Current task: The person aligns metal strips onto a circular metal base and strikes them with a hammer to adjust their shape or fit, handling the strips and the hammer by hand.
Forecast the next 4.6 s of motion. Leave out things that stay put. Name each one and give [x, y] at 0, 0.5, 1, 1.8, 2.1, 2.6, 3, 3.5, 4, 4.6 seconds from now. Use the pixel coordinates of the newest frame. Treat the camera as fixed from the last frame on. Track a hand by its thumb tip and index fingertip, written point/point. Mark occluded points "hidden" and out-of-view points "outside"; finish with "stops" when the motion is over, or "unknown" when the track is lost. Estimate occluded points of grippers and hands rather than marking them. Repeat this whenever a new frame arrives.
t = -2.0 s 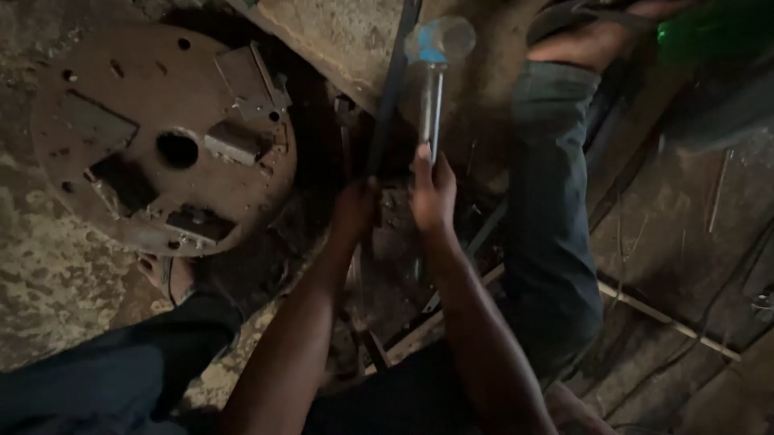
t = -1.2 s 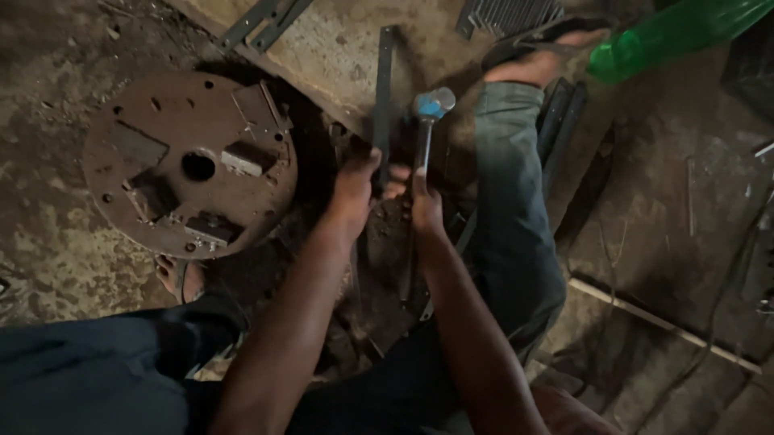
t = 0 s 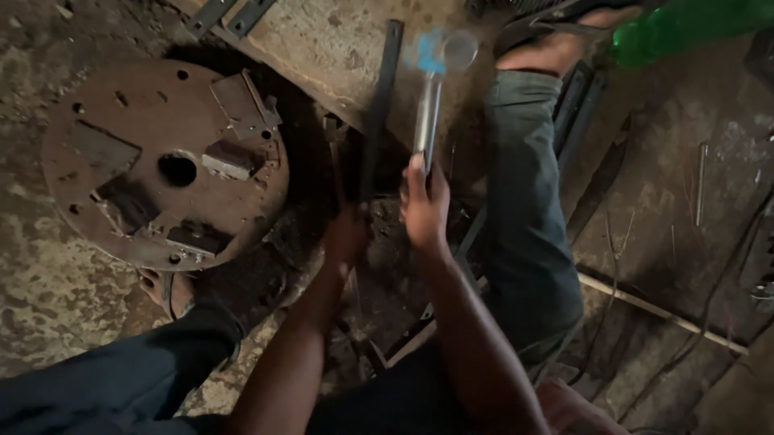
blue-headed hammer with metal handle: [427, 121] [404, 108] [432, 187] [415, 181] [409, 95] [389, 89] [448, 173] [444, 186] [508, 261] [508, 261]
gray metal strip with holes: [379, 111] [379, 137] [392, 106] [372, 103] [376, 98] [374, 112] [384, 111] [395, 112] [440, 158] [398, 115]
left hand: [366, 206]/[366, 219] [368, 234]/[364, 229] [380, 162]/[393, 177] [363, 181]/[362, 196] [364, 184]/[367, 200] [362, 186]/[365, 202] [364, 189]/[361, 199] [387, 164]/[400, 177] [397, 156]/[383, 153] [360, 178]/[367, 208]
right hand: [418, 161]/[408, 177] [410, 116]/[403, 145] [424, 188]/[408, 209] [410, 195]/[401, 210] [413, 141]/[405, 159] [404, 106]/[400, 135] [430, 185]/[436, 201] [417, 189]/[433, 184] [457, 171]/[463, 165] [442, 167]/[450, 144]

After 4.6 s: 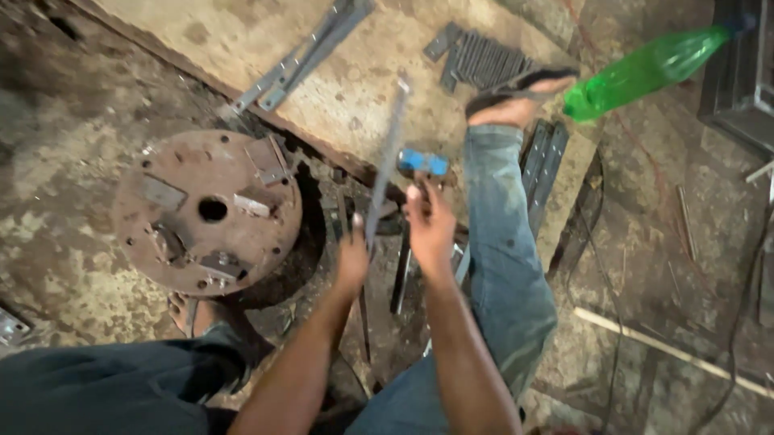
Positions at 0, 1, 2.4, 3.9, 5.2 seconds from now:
blue-headed hammer with metal handle: [410, 211] [410, 211] [411, 199] [409, 202] [408, 151]
gray metal strip with holes: [386, 167] [366, 157] [359, 159] [375, 160] [385, 173]
left hand: [356, 220]/[366, 249] [364, 177]/[381, 181] [351, 218]/[360, 223] [361, 223]/[371, 239] [371, 239]/[377, 254]
right hand: [414, 196]/[419, 178] [377, 216]/[380, 195] [405, 229]/[417, 230] [412, 217]/[410, 236] [414, 196]/[407, 214]

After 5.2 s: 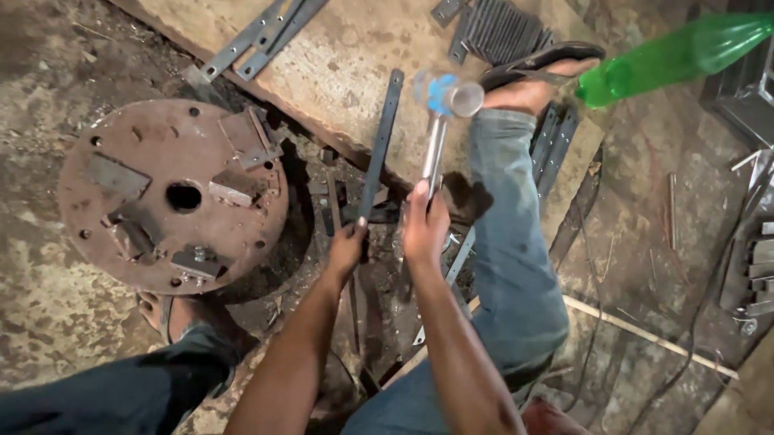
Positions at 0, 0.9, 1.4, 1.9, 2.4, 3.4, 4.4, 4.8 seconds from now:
blue-headed hammer with metal handle: [433, 155] [422, 180] [473, 274] [461, 260] [458, 226] [425, 133] [522, 184] [522, 184]
gray metal strip with holes: [381, 147] [376, 152] [413, 142] [401, 134] [379, 137] [376, 154] [388, 184] [421, 219]
long rusty metal bar: [348, 272] [348, 272] [348, 272] [348, 272] [348, 272] [348, 272] [348, 272] [348, 254]
left hand: [363, 221]/[369, 236] [360, 219]/[365, 231] [397, 181]/[415, 196] [388, 177]/[404, 190] [363, 215]/[367, 233] [363, 231]/[365, 239] [384, 272]/[380, 277] [348, 249]/[329, 244]
right hand: [422, 188]/[410, 205] [417, 146]/[412, 177] [430, 208]/[419, 231] [420, 201]/[410, 219] [411, 200]/[404, 218] [409, 137]/[423, 151] [376, 192]/[386, 182] [425, 215]/[421, 207]

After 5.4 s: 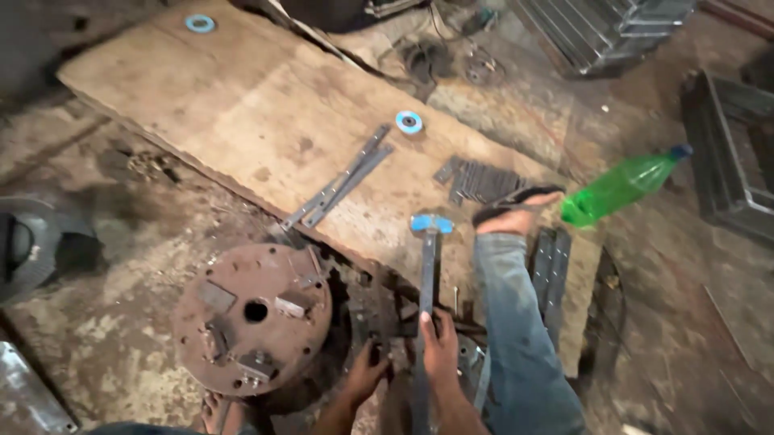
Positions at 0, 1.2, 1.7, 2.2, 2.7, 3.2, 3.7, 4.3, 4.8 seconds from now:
long rusty metal bar: [385, 356] [404, 319] [407, 319] [408, 317] [410, 316] [410, 313] [410, 314] [408, 319] [403, 312]
left hand: [391, 356]/[383, 343] [403, 302]/[403, 289] [400, 296]/[407, 288] [402, 300]/[406, 290] [404, 303]/[409, 292] [404, 299]/[409, 289] [404, 302]/[409, 291] [401, 302]/[409, 293] [397, 296]/[405, 287]

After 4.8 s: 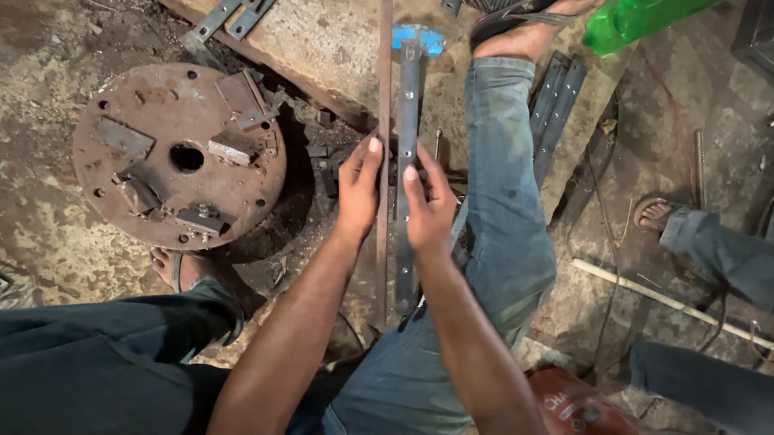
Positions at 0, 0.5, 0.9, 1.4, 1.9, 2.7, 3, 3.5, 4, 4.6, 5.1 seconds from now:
gray metal strip with holes: [408, 176] [406, 178] [404, 176] [410, 174] [427, 179] [407, 183] [405, 183] [408, 181] [402, 187] [398, 179] [384, 154]
long rusty metal bar: [383, 162] [393, 160] [392, 162] [397, 159] [389, 169] [396, 169] [393, 169] [398, 167] [383, 185] [345, 223] [355, 232]
left hand: [374, 144]/[387, 130] [384, 149]/[392, 133] [382, 152]/[390, 135] [388, 156]/[395, 141] [376, 149]/[391, 137] [387, 155]/[396, 141] [386, 153]/[392, 140] [389, 157]/[396, 143] [370, 167]/[370, 157] [341, 228]/[328, 217] [347, 173]/[354, 189]
right hand: [410, 171]/[418, 146] [407, 172]/[418, 148] [406, 173]/[416, 148] [412, 169]/[424, 146] [440, 171]/[422, 164] [409, 169]/[419, 150] [407, 170]/[415, 151] [410, 167]/[417, 149] [405, 166]/[406, 148] [400, 168]/[401, 149] [381, 163]/[400, 136]

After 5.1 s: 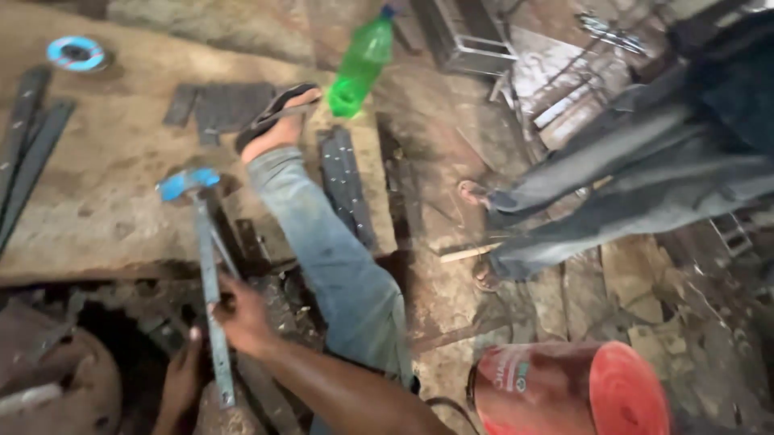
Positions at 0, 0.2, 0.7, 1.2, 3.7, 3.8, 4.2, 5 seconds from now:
blue-headed hammer with metal handle: [213, 230] [213, 230] [214, 249] [212, 235] [198, 231] [217, 230] [229, 221] [84, 388]
gray metal strip with holes: [212, 300] [202, 283] [181, 291] [167, 279] hidden [40, 351] [75, 364] [68, 378]
left hand: [195, 335]/[215, 342] [200, 344]/[211, 352] [198, 356]/[209, 374] [186, 348]/[213, 354] unknown
right hand: [214, 309]/[217, 275] [208, 305]/[210, 271] [229, 300]/[244, 272] [237, 287]/[248, 267] [288, 215]/[305, 203] [271, 224]/[289, 211] [248, 265]/[266, 251] [116, 418]/[136, 409]

